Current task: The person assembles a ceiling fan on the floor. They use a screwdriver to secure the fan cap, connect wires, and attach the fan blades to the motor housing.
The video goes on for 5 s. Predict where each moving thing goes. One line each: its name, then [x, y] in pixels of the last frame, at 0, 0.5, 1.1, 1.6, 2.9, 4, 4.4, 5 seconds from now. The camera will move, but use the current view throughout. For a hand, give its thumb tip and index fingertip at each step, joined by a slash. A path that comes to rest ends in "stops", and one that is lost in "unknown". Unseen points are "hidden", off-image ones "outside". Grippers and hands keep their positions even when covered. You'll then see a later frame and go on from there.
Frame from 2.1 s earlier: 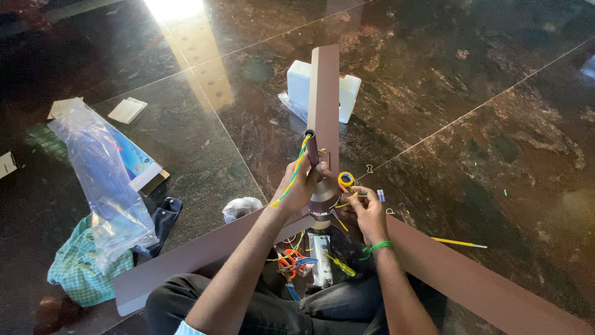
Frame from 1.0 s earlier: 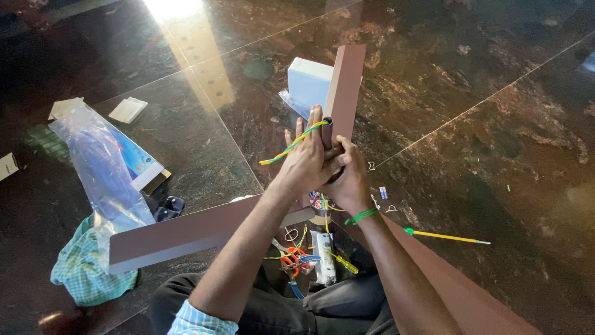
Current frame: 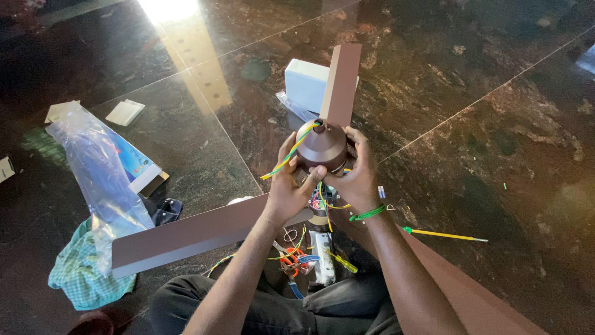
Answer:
brown cone-shaped fan canopy: [322, 147] [318, 134] [316, 142] [303, 143] stops
left hand: [321, 169]/[296, 134] [316, 152]/[292, 122] [305, 162]/[290, 141] [311, 214]/[307, 207] [326, 222]/[337, 205] [326, 211]/[334, 206] [323, 209]/[332, 203] [320, 208]/[332, 198]
right hand: [315, 167]/[347, 128] [310, 151]/[340, 111] [326, 167]/[345, 133] [347, 210]/[346, 198] [342, 221]/[343, 214] [343, 190]/[337, 184] [340, 196]/[337, 189] [349, 172]/[353, 162]

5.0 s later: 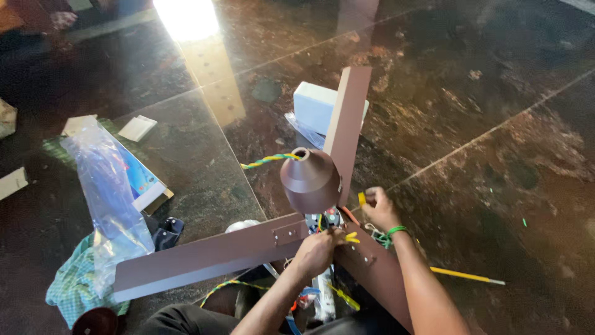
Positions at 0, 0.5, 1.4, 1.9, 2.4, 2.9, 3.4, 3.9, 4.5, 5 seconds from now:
yellow tape roll: [363, 199] [375, 229] [359, 245] [359, 246] [377, 250] [353, 250] [358, 256] [358, 260] [358, 259] [357, 254]
left hand: [330, 246]/[344, 235] [335, 250]/[350, 235] [339, 244]/[348, 235] [341, 240]/[347, 234] [343, 239]/[347, 234] [338, 251]/[350, 236] [349, 245]/[357, 239] [349, 244]/[351, 231] [348, 242]/[350, 236] [348, 247]/[350, 240]
right hand: [361, 203]/[366, 192] [373, 242]/[382, 215] [355, 253]/[358, 227] [355, 254]/[363, 226] [369, 249]/[381, 227] [352, 256]/[370, 230] [357, 259]/[364, 232] [353, 255]/[361, 237] [352, 254]/[356, 242] [354, 251]/[358, 239]

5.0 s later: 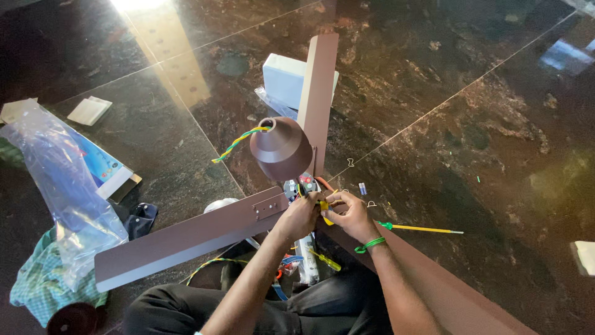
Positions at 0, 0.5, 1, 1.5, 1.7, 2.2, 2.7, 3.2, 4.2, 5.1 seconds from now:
yellow tape roll: [326, 213] [328, 207] [327, 200] [324, 194] [325, 192] [329, 205] [323, 187] [332, 204] [335, 206] [335, 186]
left hand: [318, 210]/[320, 203] [313, 209]/[322, 198] [310, 209]/[316, 198] [308, 210]/[318, 201] [316, 207]/[313, 199] [317, 204]/[316, 181] [319, 198]/[313, 178] [319, 200]/[324, 191] stops
right hand: [324, 213]/[327, 202] [324, 216]/[337, 193] [331, 212]/[330, 200] [319, 187]/[319, 188] [321, 187]/[319, 187] [336, 213]/[336, 204] [331, 168]/[324, 164] [346, 191]/[344, 189] [344, 189]/[340, 185] [337, 167]/[338, 160]

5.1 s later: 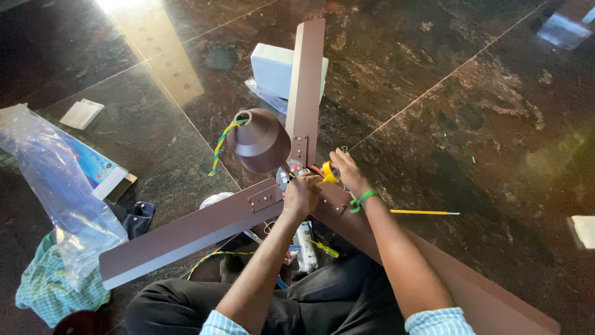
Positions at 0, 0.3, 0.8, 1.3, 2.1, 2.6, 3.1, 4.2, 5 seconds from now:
yellow tape roll: [330, 172] [323, 171] [337, 182] [336, 173] [381, 179] [392, 189] [406, 203] stops
left hand: [318, 189]/[321, 178] [318, 186]/[321, 179] [317, 188]/[320, 175] [324, 171]/[329, 160] [317, 177]/[326, 161] [328, 178]/[327, 171] [325, 188]/[334, 160] [290, 189]/[288, 169] [289, 185]/[292, 164]
right hand: [333, 155]/[334, 148] [326, 186]/[323, 176] [340, 179]/[335, 182] [333, 177]/[330, 169] [372, 174]/[374, 178] [384, 186]/[396, 179] [323, 182]/[325, 180] [306, 183]/[306, 178] [305, 182]/[306, 175]

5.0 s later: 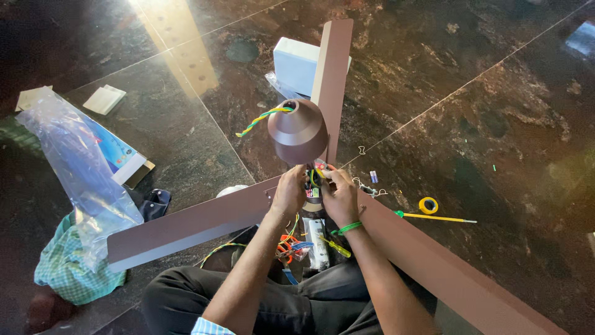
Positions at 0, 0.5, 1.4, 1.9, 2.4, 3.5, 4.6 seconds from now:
brown cone-shaped fan canopy: [297, 132] [297, 132] [297, 132] [297, 132] [297, 132] [297, 132] [308, 122]
left hand: [305, 181]/[310, 160] [304, 182]/[307, 169] [304, 182]/[309, 169] [312, 171]/[312, 168] [317, 175]/[320, 161] [315, 169]/[319, 157] [303, 119]/[297, 86]
right hand: [322, 179]/[323, 172] [330, 187]/[318, 176] [311, 183]/[322, 175] [316, 184]/[325, 176] [316, 181]/[330, 159] [337, 169]/[335, 163] [295, 150]/[328, 99]

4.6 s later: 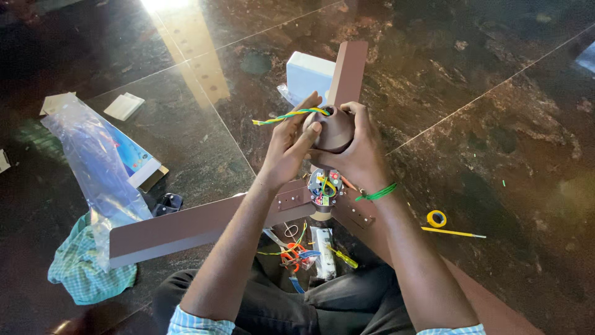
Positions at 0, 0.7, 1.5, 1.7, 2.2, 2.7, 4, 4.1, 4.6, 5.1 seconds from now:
brown cone-shaped fan canopy: [329, 130] [333, 136] [328, 164] [328, 169] [327, 174] [328, 179] stops
left hand: [319, 127]/[314, 96] [343, 139]/[331, 106] [332, 162]/[330, 137] [328, 170]/[332, 147] [324, 179]/[323, 154] [328, 184]/[321, 161] [342, 187]/[316, 164] [343, 185]/[317, 164] [337, 189]/[328, 160] [339, 188]/[317, 156]
right hand: [310, 156]/[343, 109] [319, 167]/[359, 111] [316, 185]/[340, 146] [314, 190]/[338, 150] [316, 194]/[336, 158] [315, 198]/[336, 164] [320, 203]/[341, 168] [319, 203]/[340, 167] [329, 208]/[338, 163] [324, 204]/[338, 168]

